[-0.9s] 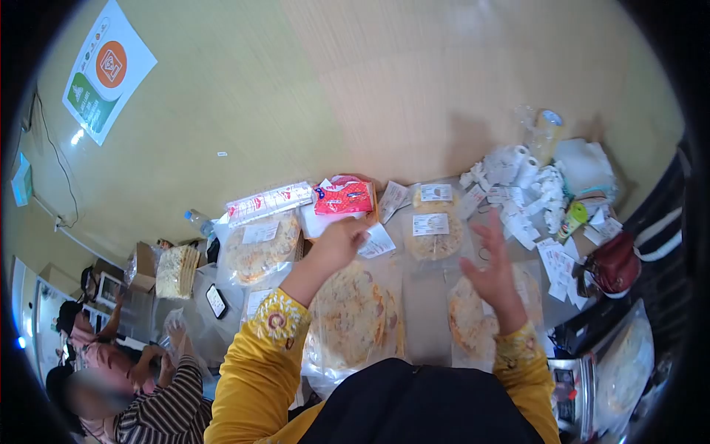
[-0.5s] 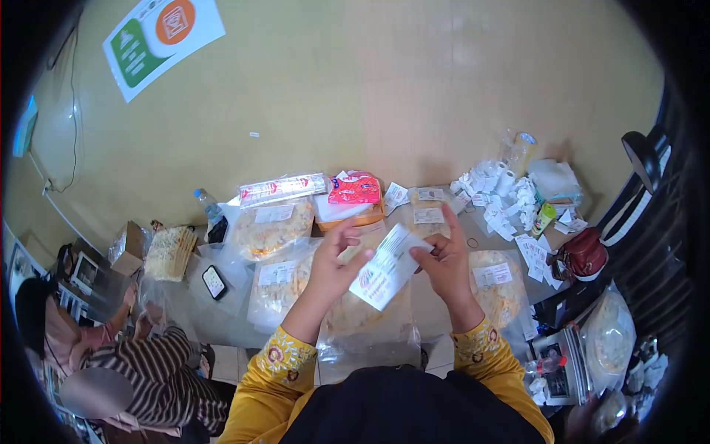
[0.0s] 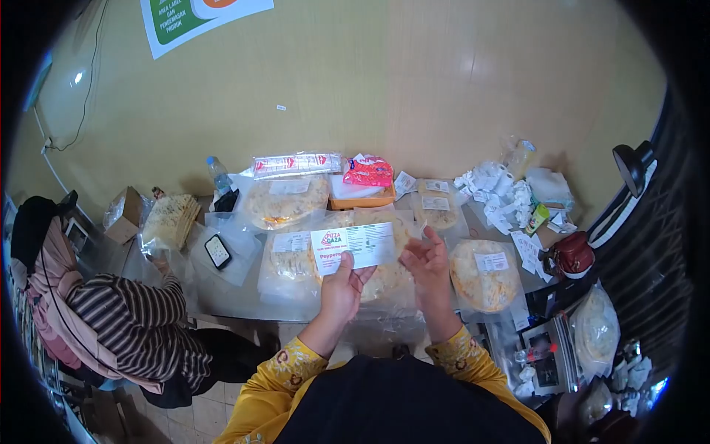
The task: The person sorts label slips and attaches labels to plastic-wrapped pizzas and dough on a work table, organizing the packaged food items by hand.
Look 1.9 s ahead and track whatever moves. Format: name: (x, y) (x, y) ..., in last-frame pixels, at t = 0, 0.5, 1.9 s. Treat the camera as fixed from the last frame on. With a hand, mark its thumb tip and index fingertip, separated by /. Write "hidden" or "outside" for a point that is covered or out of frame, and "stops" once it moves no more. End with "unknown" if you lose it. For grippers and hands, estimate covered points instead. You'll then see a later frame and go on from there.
white printed pizza label: (354, 248) (377, 277) (423, 299)
left hand: (346, 252)/(356, 242) (369, 277)/(381, 279) (359, 325)/(357, 311)
right hand: (407, 254)/(428, 230) (390, 293)/(390, 288) (425, 305)/(426, 294)

